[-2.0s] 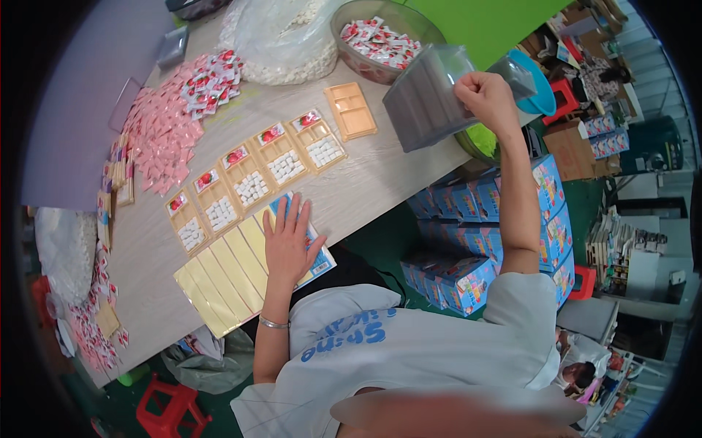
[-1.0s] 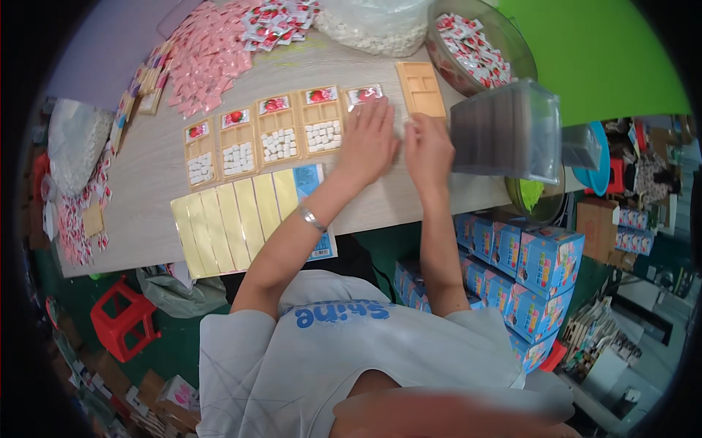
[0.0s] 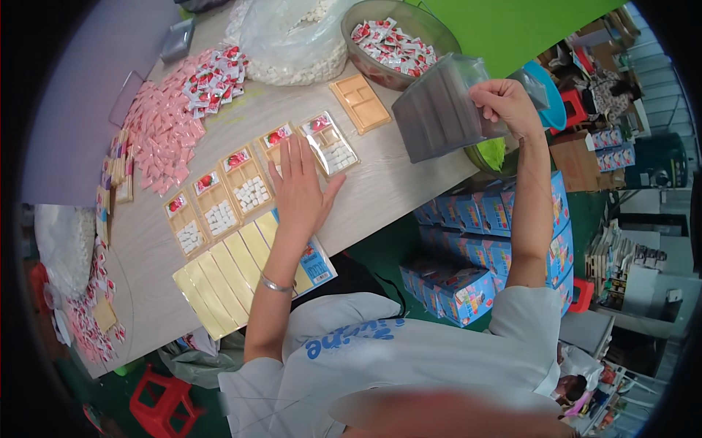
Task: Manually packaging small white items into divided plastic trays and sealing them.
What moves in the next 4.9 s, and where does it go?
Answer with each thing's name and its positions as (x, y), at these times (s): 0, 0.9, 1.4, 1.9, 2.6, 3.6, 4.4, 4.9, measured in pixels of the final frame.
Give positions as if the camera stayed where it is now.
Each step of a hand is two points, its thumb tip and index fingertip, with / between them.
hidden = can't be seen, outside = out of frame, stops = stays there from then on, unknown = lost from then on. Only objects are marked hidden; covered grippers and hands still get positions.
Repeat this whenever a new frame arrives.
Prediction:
clear plastic lid: (474, 94) (312, 194) (303, 214) (302, 212) (301, 208) (305, 206) (315, 135) (285, 152)
clear plastic lid: hidden (313, 193) (304, 214) (303, 211) (302, 208) (305, 206) (245, 171) (250, 172)
left hand: (339, 176)/(300, 140) (281, 196)/(311, 161) (274, 215)/(298, 190) (277, 212)/(301, 187) (283, 211)/(298, 186) (287, 213)/(305, 190) (253, 160)/(202, 158) (261, 160)/(225, 152)
right hand: (472, 92)/(469, 94) (320, 216)/(320, 217) (306, 225)/(302, 227) (307, 220)/(304, 224) (303, 211)/(304, 222) (306, 217)/(303, 220) (301, 136)/(304, 146) (290, 163)/(286, 137)

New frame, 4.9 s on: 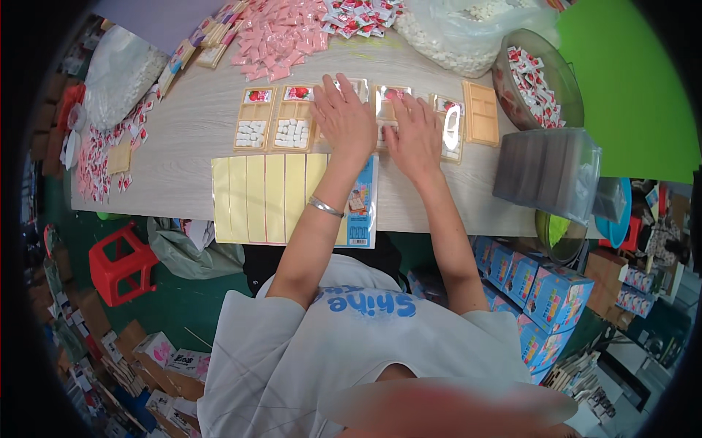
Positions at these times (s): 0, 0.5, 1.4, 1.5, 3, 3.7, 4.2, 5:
tan tray of white candies: (393, 114) (395, 114) (407, 117) stops
tan tray of white candies: (346, 112) (349, 116) (356, 106) (356, 106) (363, 111) stops
tan tray of white candies: (294, 117) (294, 117) (294, 117) (294, 117) (296, 118) (316, 111) stops
clear plastic lid: (393, 114) (395, 114) (407, 117) stops
clear plastic lid: (346, 109) (350, 116) (355, 106) (355, 105) (363, 111) stops
clear plastic lid: hidden hidden (576, 172) (577, 173) (299, 118) (316, 111) stops
clear plastic lid: hidden hidden hidden hidden hidden (576, 173) (576, 175) (261, 120)
left hand: (366, 106)/(338, 78) (335, 110)/(334, 77) (399, 138)/(398, 99) (398, 139)/(398, 100) (297, 116)/(278, 88) (344, 124)/(331, 86) (334, 145)/(333, 115) (248, 111)/(236, 103)
right hand: (392, 126)/(402, 101) (369, 139)/(382, 102) (583, 169)/(579, 168) (581, 169)/(578, 169) (316, 123)/(327, 126) (574, 174)/(571, 180) (577, 175)/(574, 180) (315, 149)/(315, 134)

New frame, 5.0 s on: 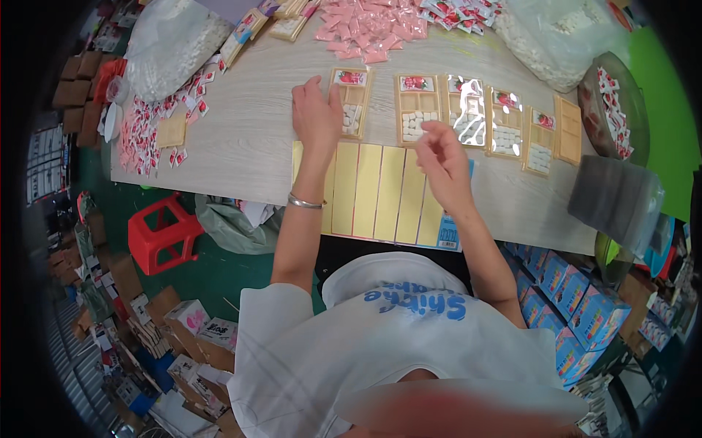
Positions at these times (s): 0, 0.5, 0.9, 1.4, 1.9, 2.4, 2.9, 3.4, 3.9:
tan tray of white candies: (348, 103) (351, 97) (350, 101) (350, 101) (350, 101) (350, 101) (354, 100) (356, 98) (416, 150)
clear plastic lid: (348, 103) (351, 97) (350, 101) (350, 101) (350, 101) (350, 101) (354, 100) (356, 98) (417, 150)
blue sticker label: (451, 219) (451, 219) (444, 221) (457, 220) (458, 265) (347, 96) (350, 92) (354, 92) (415, 154)
left hand: (335, 92)/(319, 81) (385, 131)/(365, 99) (440, 174)/(436, 165) (443, 162)/(439, 160) (450, 222)/(450, 169) (334, 94)/(330, 101) (343, 93)/(329, 100) (347, 101)/(336, 95) (374, 164)/(353, 138)
right hand: (419, 146)/(419, 129) (461, 171)/(463, 157) (455, 178)/(451, 166) (470, 194)/(472, 190) (507, 226)/(531, 219) (378, 90)/(394, 72) (375, 89)/(388, 71) (388, 89)/(401, 69) (430, 160)/(433, 147)

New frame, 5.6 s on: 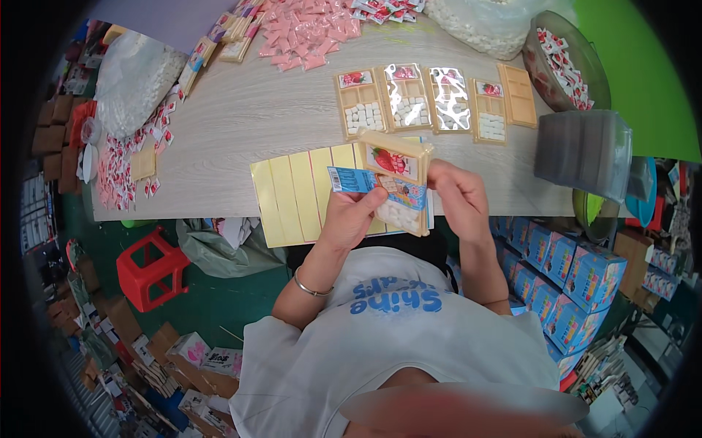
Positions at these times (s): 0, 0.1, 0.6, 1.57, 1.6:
tan tray of white candies: (396, 184) (400, 181) (391, 232) (221, 61) (221, 61)
clear plastic lid: (396, 184) (400, 181) (322, 123) (221, 61) (221, 61)
blue sticker label: (384, 187) (385, 187) (384, 219) (211, 57) (211, 57)
left hand: (379, 191)/(380, 165) (381, 193)/(375, 164) (366, 229)/(342, 215) (244, 84)/(235, 86) (244, 84)/(235, 86)
right hand: (425, 184)/(416, 172) (423, 194)/(419, 178) (393, 237)/(403, 227) (446, 173)/(443, 160) (437, 173)/(435, 159)

